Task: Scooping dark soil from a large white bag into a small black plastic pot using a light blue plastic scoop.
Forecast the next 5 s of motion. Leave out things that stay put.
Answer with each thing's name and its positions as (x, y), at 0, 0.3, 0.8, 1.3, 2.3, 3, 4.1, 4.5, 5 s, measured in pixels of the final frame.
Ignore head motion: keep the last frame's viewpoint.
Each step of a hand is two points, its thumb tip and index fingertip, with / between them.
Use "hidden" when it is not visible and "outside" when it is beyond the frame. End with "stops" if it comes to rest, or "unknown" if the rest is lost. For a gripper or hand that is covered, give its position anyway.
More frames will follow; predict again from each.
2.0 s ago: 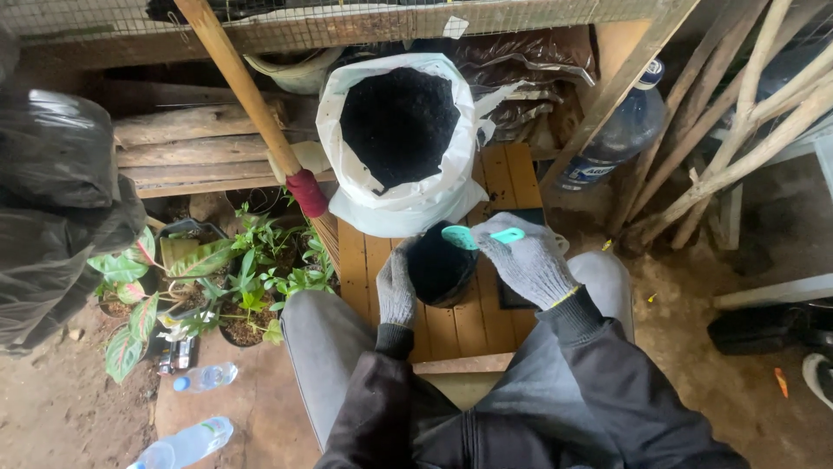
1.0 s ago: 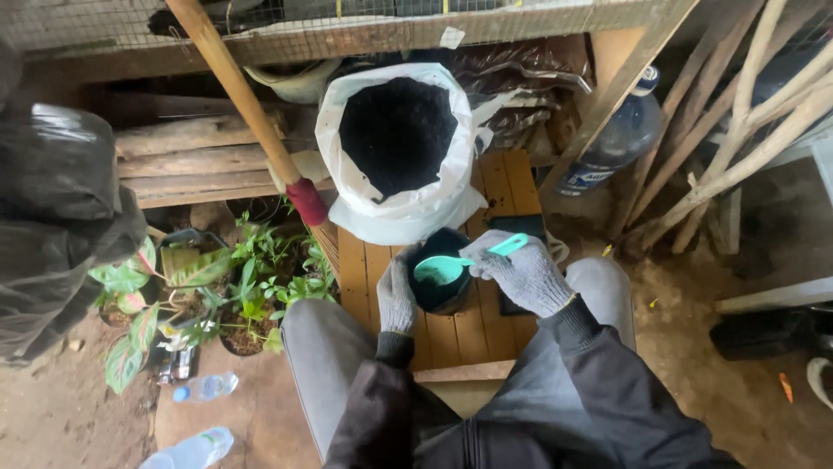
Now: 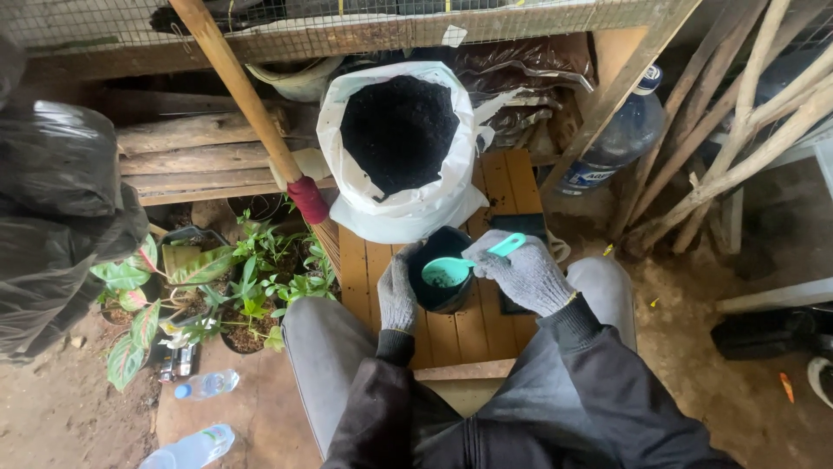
light blue plastic scoop: (469, 263) (469, 260) (466, 247) (464, 248) (472, 252) (472, 250) (463, 267) (469, 259) (478, 240)
left hand: (403, 248)/(421, 240) (403, 246)/(420, 237) (400, 249)/(419, 238) (401, 247)/(420, 241) (398, 247)/(418, 244) (399, 248)/(418, 242) (401, 246)/(418, 245) (396, 251)/(416, 240) (389, 243)/(403, 232)
right hand: (467, 252)/(460, 257) (467, 254)/(461, 257) (470, 247)/(463, 247) (465, 255)/(461, 249) (469, 245)/(467, 246) (465, 243)/(468, 241) (446, 277)/(449, 261) (454, 268)/(456, 250) (478, 260)/(476, 240)

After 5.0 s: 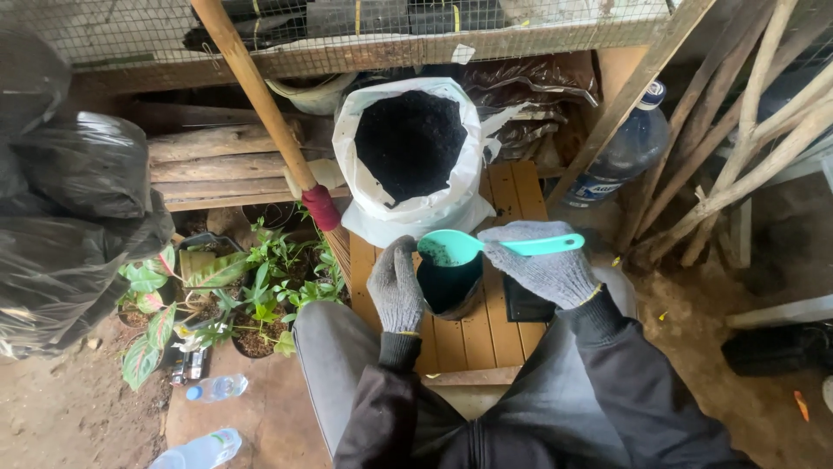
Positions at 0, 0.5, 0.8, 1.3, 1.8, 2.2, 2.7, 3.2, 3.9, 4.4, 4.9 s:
light blue plastic scoop: (484, 245) (492, 222) (494, 200) (471, 176) (454, 181) (464, 147) (453, 162) (434, 162) (434, 169) (463, 137) (464, 148)
left hand: (399, 246)/(412, 237) (377, 234)/(400, 225) (373, 216)/(395, 207) (377, 183)/(345, 161) (388, 197)/(341, 168) (382, 207)/(336, 171) (379, 202)/(333, 166) (384, 202)/(343, 160) (376, 201)/(348, 163) (386, 198)/(345, 162) (384, 201)/(343, 165)
right hand: (484, 263)/(482, 244) (493, 249)/(491, 229) (492, 241)/(489, 221) (464, 207)/(462, 190) (435, 192)/(440, 170) (455, 160)/(457, 148) (452, 171)/(453, 163) (428, 167)/(429, 155) (432, 176)/(435, 151) (455, 153)/(459, 138) (459, 142)/(468, 146)

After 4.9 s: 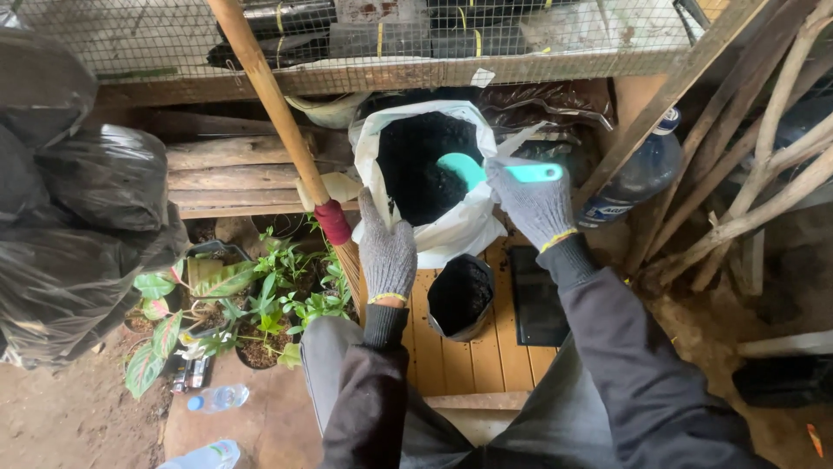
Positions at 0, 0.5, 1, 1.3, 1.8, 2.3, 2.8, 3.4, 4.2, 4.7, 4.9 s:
light blue plastic scoop: (484, 173) (475, 172) (471, 191) (474, 178) (477, 179) (478, 180) (479, 184) (489, 196) (507, 239) (508, 260) (506, 264)
left hand: (404, 225)/(364, 187) (403, 224)/(365, 187) (404, 226)/(369, 187) (405, 225)/(369, 187) (405, 227)/(370, 189) (404, 224)/(370, 187) (404, 219)/(371, 190) (392, 218)/(378, 205) (403, 259)/(425, 272) (422, 264)/(438, 267) (424, 269)/(441, 271)
right hand: (480, 167)/(488, 171) (469, 188)/(473, 180) (466, 181)/(467, 181) (480, 163)/(489, 171) (497, 165)/(489, 179) (487, 163)/(496, 170) (493, 178)/(484, 180) (519, 179)/(519, 184) (532, 219)/(528, 227) (525, 235)/(520, 248) (518, 242)/(515, 253)

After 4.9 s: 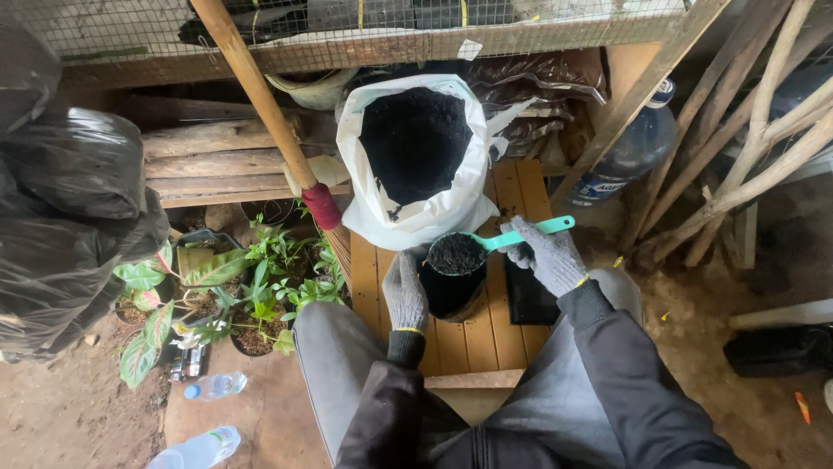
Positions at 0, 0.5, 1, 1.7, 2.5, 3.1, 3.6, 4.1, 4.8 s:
light blue plastic scoop: (496, 242) (492, 246) (486, 247) (489, 248) (485, 252) (481, 246) (479, 262) (481, 262) (473, 273)
left hand: (413, 250)/(430, 251) (418, 254)/(436, 249) (421, 257)/(435, 249) (423, 258)/(438, 249) (432, 267)/(438, 251) (426, 257)/(434, 249) stops
right hand: (508, 220)/(505, 231) (496, 221)/(496, 235) (491, 231)/(485, 232) (488, 223)/(487, 235) (483, 244)/(477, 244) (469, 241)/(471, 235) (465, 239)/(469, 258) (477, 243)/(471, 245) (467, 264)/(462, 265)

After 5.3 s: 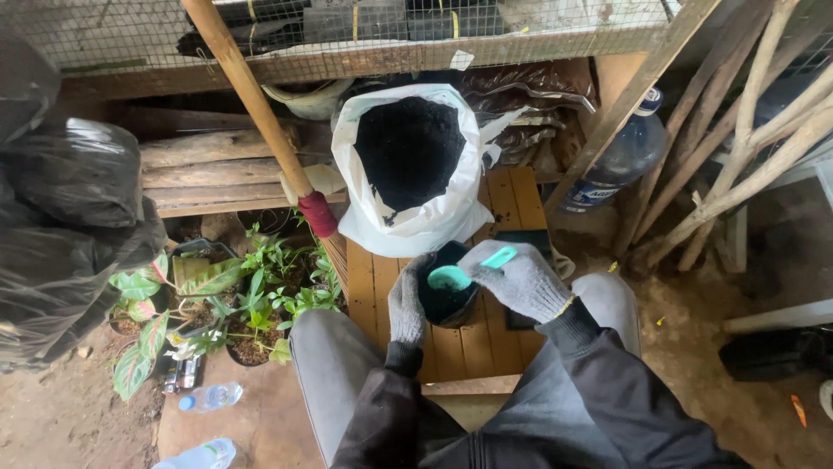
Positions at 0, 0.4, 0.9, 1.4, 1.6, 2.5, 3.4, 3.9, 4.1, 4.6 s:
light blue plastic scoop: (469, 274) (468, 268) (472, 257) (474, 254) (478, 252) (481, 263) (477, 273) (459, 265) (460, 262) (468, 255)
right hand: (458, 267)/(456, 266) (456, 268)/(458, 261) (470, 268)/(463, 256) (472, 262)/(466, 251) (474, 261)/(469, 250) (471, 257)/(469, 244) (463, 254)/(462, 269) (465, 277)/(452, 264) (492, 279)/(464, 260) (473, 265)/(460, 253)

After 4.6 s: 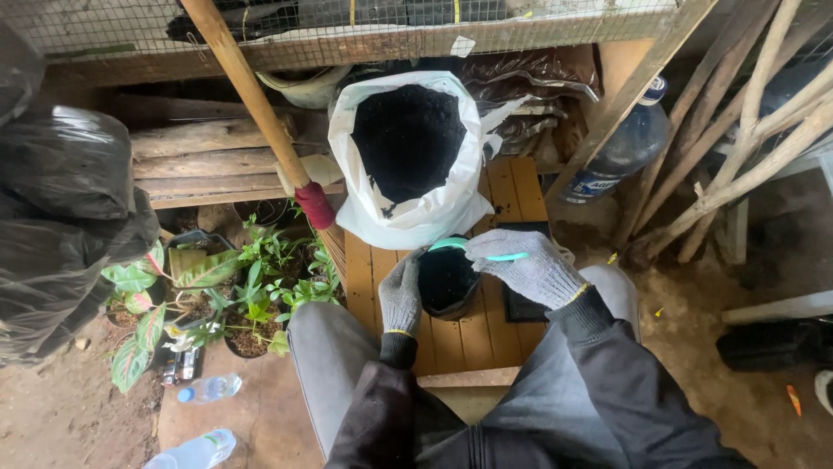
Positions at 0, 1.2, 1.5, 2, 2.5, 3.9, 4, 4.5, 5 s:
light blue plastic scoop: (469, 248) (465, 270) (458, 280) (467, 270) (470, 274) (481, 263) (482, 261) (484, 254) (480, 247)
left hand: (419, 254)/(426, 246) (402, 251)/(428, 245) stops
right hand: (474, 258)/(461, 246) (453, 266)/(451, 266) (453, 280)/(451, 279) (458, 271)/(455, 269) (463, 276)/(462, 274) (452, 262)/(466, 268) (452, 260)/(466, 267) (449, 261)/(461, 263) (451, 257)/(461, 256)

